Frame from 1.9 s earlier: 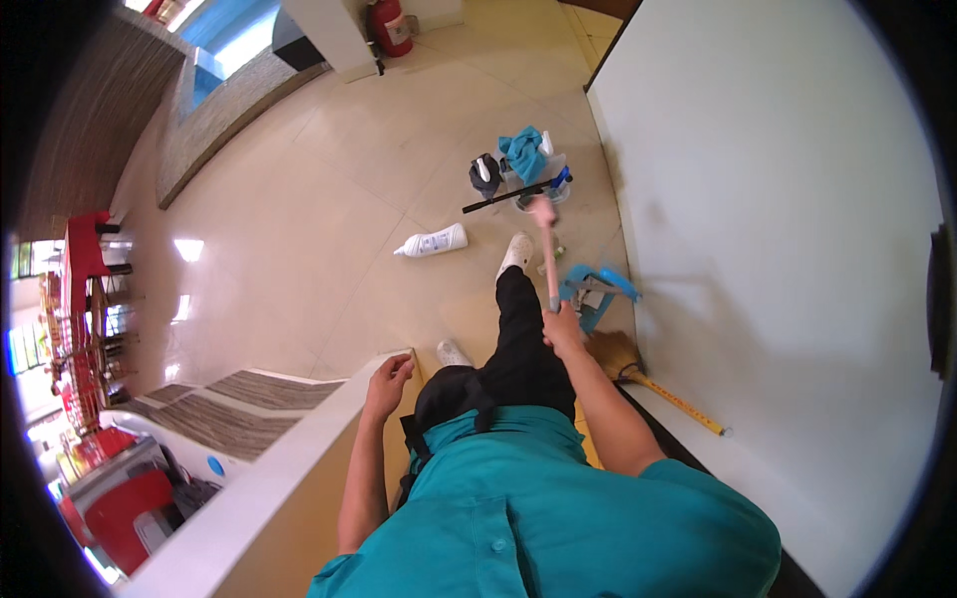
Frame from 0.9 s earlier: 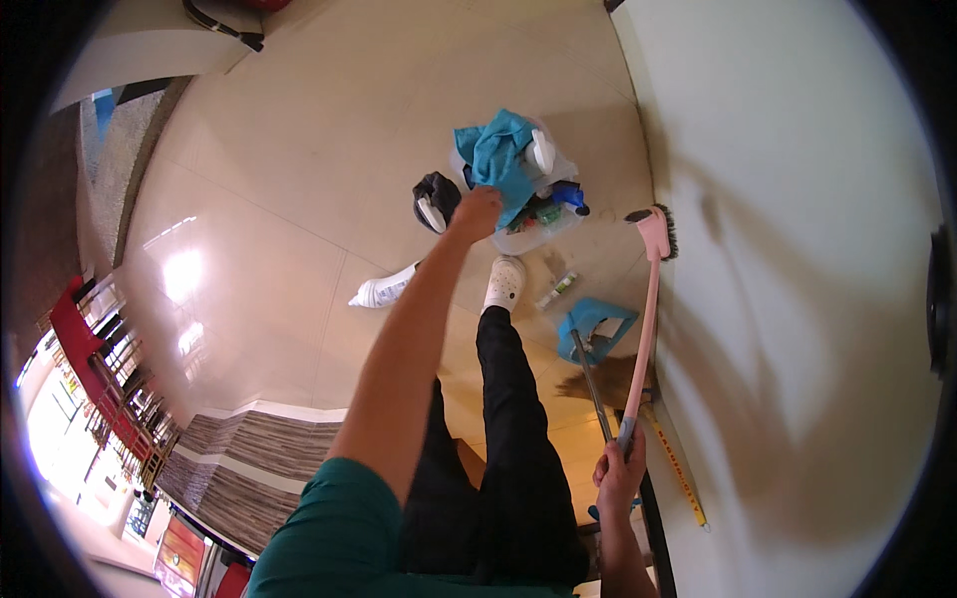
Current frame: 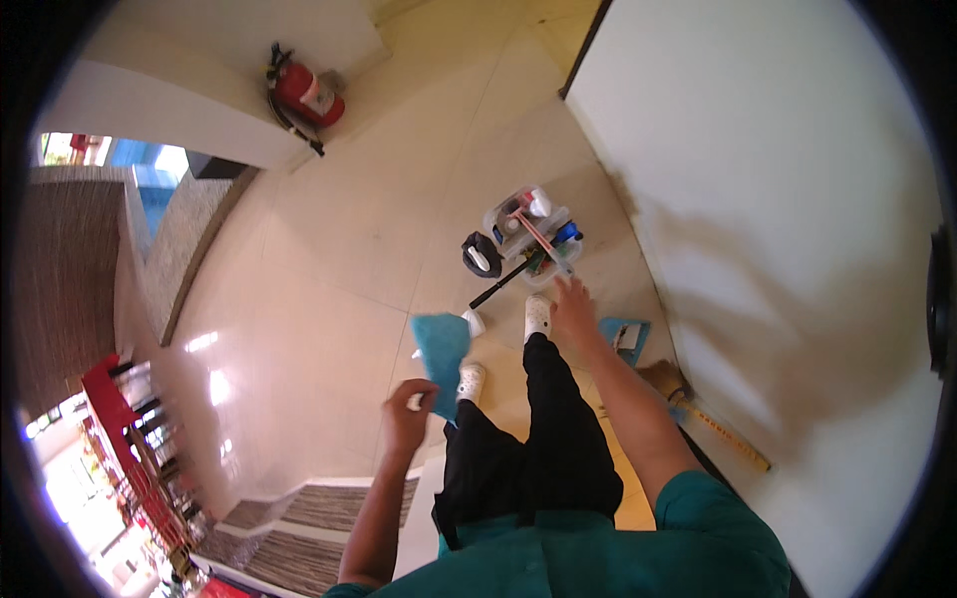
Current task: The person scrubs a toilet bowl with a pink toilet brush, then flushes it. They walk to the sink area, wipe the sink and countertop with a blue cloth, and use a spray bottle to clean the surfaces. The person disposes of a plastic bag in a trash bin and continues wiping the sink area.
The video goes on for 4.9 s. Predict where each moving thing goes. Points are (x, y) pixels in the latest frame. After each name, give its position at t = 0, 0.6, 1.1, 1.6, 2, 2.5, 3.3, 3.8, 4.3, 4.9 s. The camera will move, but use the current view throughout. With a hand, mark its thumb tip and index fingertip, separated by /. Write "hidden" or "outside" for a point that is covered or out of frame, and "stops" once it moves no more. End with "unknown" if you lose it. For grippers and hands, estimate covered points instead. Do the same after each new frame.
blue cloth: (441, 353) (621, 546) outside outside outside outside outside outside stops
left hand: (433, 394)/(432, 388) (604, 564)/(613, 543) outside outside outside outside outside outside outside outside
right hand: (555, 308)/(557, 276) (610, 563)/(623, 550) outside outside outside outside outside outside outside outside

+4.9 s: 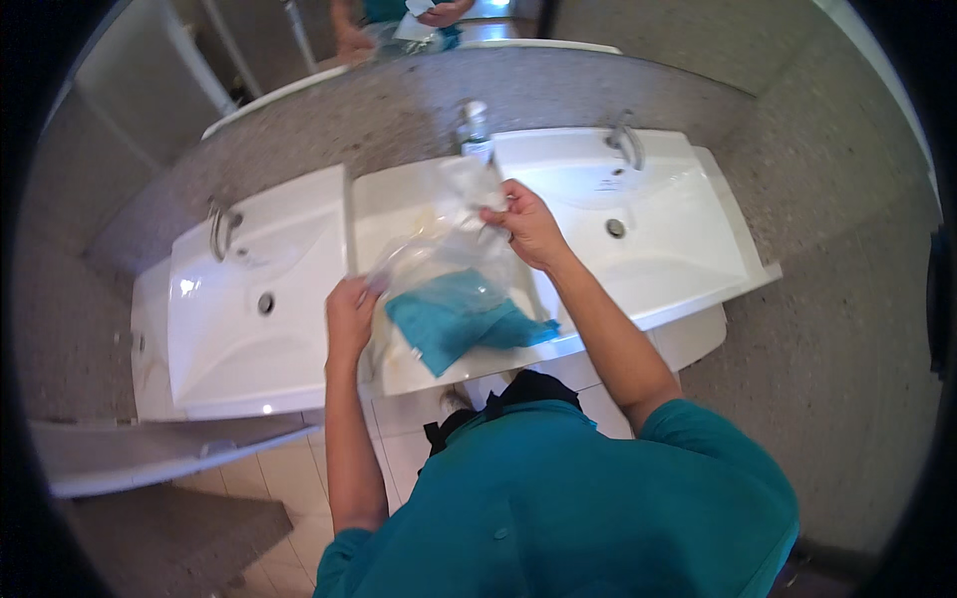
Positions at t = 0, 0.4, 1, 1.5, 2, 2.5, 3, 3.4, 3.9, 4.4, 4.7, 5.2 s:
clear plastic bag: (434, 262) (389, 343) (376, 429) (368, 432) (364, 438) (362, 450) (362, 493) (355, 469) (367, 488) (410, 536) (395, 523) (354, 518)
white paper tissue: (473, 185) (669, 162) (604, 134) (623, 183) (616, 116) (628, 115) (639, 107) (621, 132) (626, 154) (480, 181) (255, 216) (236, 264)
left hand: (378, 288)/(379, 279) (347, 382)/(341, 372) (353, 479)/(350, 477) (350, 483)/(347, 484) (340, 487)/(338, 489) (342, 500)/(342, 502) (353, 534)/(356, 537) (342, 516)/(342, 518) (353, 536)/(351, 538) (413, 570)/(412, 571) (396, 556)/(400, 556) (352, 553)/(356, 553)
right hand: (484, 218)/(487, 208) (673, 172)/(670, 159) (617, 130)/(620, 123) (636, 176)/(637, 169) (622, 124)/(619, 109) (609, 139)/(610, 137) (637, 115)/(634, 106) (620, 141)/(615, 135) (634, 154)/(626, 148) (493, 191)/(491, 187) (253, 210)/(251, 199) (244, 253)/(235, 257)

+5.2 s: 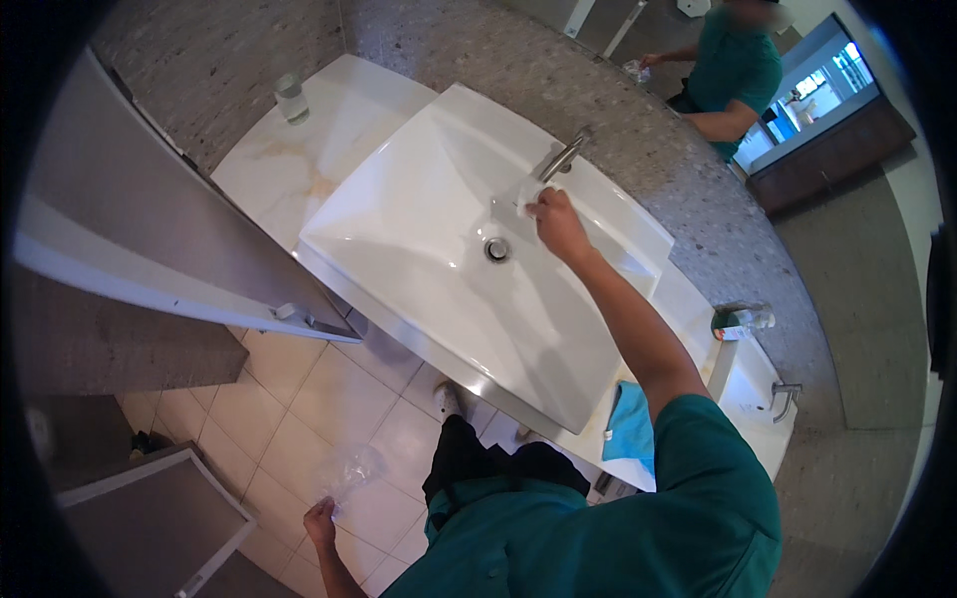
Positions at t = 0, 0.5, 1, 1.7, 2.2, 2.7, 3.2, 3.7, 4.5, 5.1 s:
clear plastic bag: (356, 471) (358, 462) (341, 457) (361, 442) (446, 481) (610, 465) (619, 545) (635, 564) (584, 570) (596, 565)
white paper tissue: (528, 199) (587, 164) (571, 175) (694, 371) (700, 433) (659, 468) (641, 537) (647, 561) (590, 565) (602, 563)
left hand: (330, 502)/(329, 502) (325, 487)/(324, 487) (314, 478)/(310, 474) (328, 462)/(330, 459) (396, 503)/(389, 488) (576, 471)/(580, 451) (617, 549)/(629, 525) (631, 564)/(626, 546) (653, 515)/(654, 489) (702, 527)/(695, 522)
right hand: (549, 203)/(536, 193) (595, 164)/(591, 157) (578, 193)/(577, 193) (706, 382)/(704, 372) (714, 426)/(711, 416) (685, 466)/(684, 459) (628, 547)/(641, 536) (632, 570)/(644, 564) (588, 572)/(588, 569) (598, 571)/(599, 567)

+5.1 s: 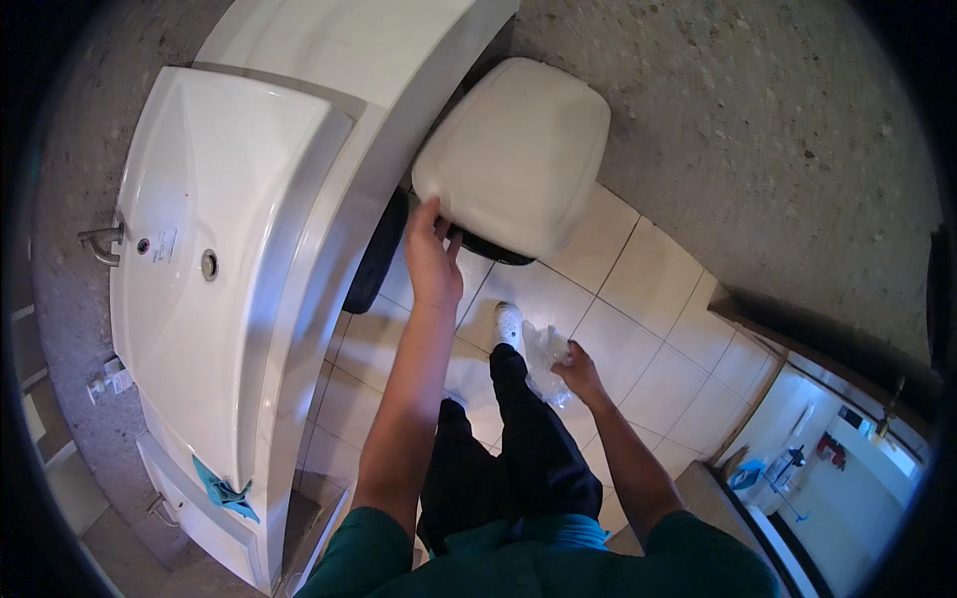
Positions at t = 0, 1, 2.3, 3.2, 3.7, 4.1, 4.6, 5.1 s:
blue cloth: (223, 489) (223, 489) (232, 455) (167, 382) (240, 491) (262, 473) (244, 495) (165, 363)
white trash bin lid: (513, 157) (515, 191) stops
green soap pump bottle: (111, 383) (111, 383) (114, 383) (223, 559) outside outside outside (225, 590)
left hand: (430, 200)/(437, 197) (406, 443)/(434, 409) (126, 384)/(106, 381) (240, 563)/(231, 559) outside outside outside (257, 595)/(237, 595)
right hand: (553, 367)/(561, 344) (465, 418)/(457, 397) (237, 467)/(217, 444) (161, 394)/(148, 372) (244, 498)/(223, 492) (245, 468)/(229, 447) (247, 498)/(223, 492) (155, 370)/(145, 346)

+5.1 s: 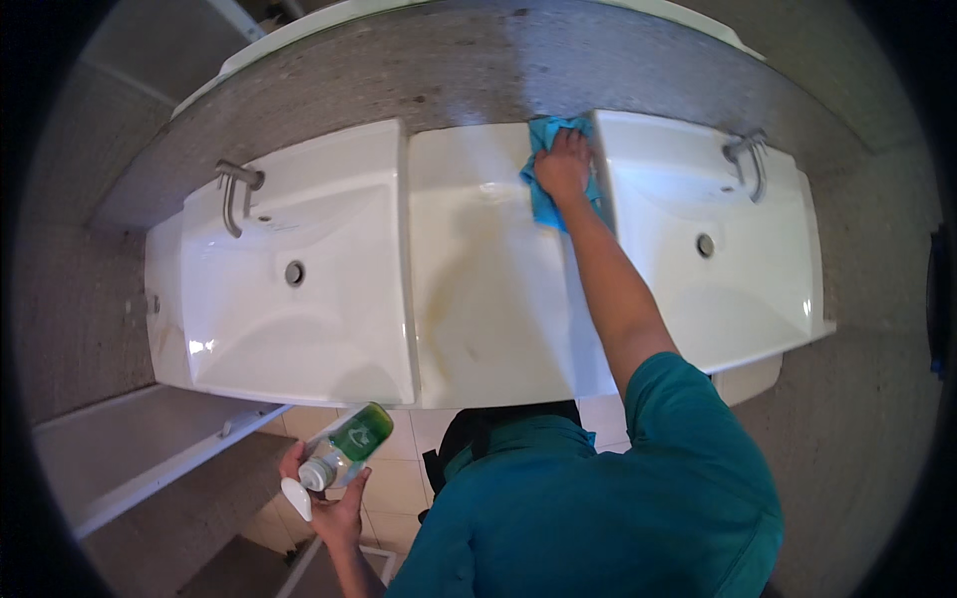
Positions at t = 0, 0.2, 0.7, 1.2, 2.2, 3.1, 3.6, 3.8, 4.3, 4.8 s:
blue cloth: (562, 170) (493, 178) (486, 353) (648, 385) (803, 321) (787, 206) (792, 365) (755, 444) (820, 343) (804, 309)
green soap pump bottle: (345, 447) (358, 453) (397, 524) (531, 505) (557, 246) stops
left hand: (364, 475)/(297, 446) (385, 485)/(314, 463) (412, 513)/(345, 496) (504, 474)/(452, 437) (476, 269)/(422, 250) (494, 350)/(472, 339) (509, 403)/(493, 388) (466, 469)/(454, 456) (449, 550)/(444, 545) (538, 555)/(536, 559)
right hand: (543, 153)/(567, 134) (469, 167)/(478, 140) (455, 371)/(427, 352) (640, 396)/(632, 379) (804, 297)/(814, 295) (775, 187)/(773, 168) (783, 370)/(783, 349) (762, 426)/(758, 412) (840, 337)/(843, 330) (799, 287)/(803, 271)

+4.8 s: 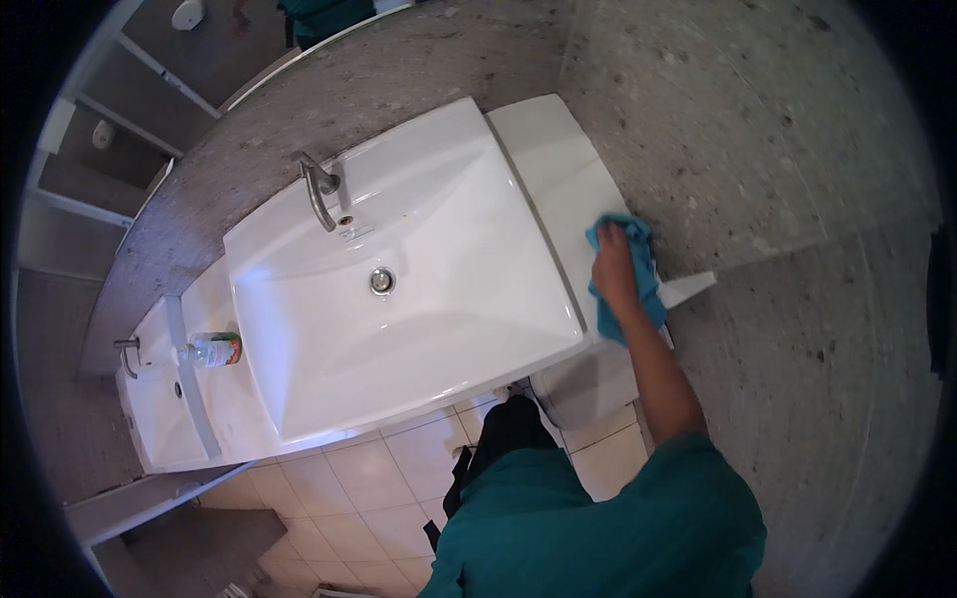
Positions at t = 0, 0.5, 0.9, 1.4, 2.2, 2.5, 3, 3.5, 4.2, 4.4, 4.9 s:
blue cloth: (627, 277) (546, 145) (627, 307) (456, 414) (223, 463) (192, 469) (167, 457) (154, 390) (143, 384) (138, 387) (152, 453)
frosted stall door: (149, 501) (149, 501) (149, 501) (149, 501) (149, 501) (130, 522) (145, 547) (141, 536) stops
clear glass bottle: (123, 417) (123, 417) (123, 417) (123, 417) (123, 417) (123, 417) (123, 417) (123, 417) (127, 421) (134, 442) (170, 526)
left hand: (353, 581)/(360, 585) outside outside outside/(404, 596) (174, 537)/(168, 542) (141, 518)/(134, 535) (189, 583)/(186, 586) (207, 556)/(207, 552) (127, 422)/(120, 421) (134, 442)/(125, 438) (170, 522)/(166, 521)
right hand: (604, 250)/(603, 225) (509, 143)/(491, 128) (609, 323)/(586, 298) (455, 413)/(429, 393) (224, 468)/(213, 466) (189, 472)/(181, 470) (167, 461)/(158, 449) (143, 380)/(140, 365) (134, 375)/(130, 362) (130, 383)/(125, 371) (152, 459)/(144, 451)

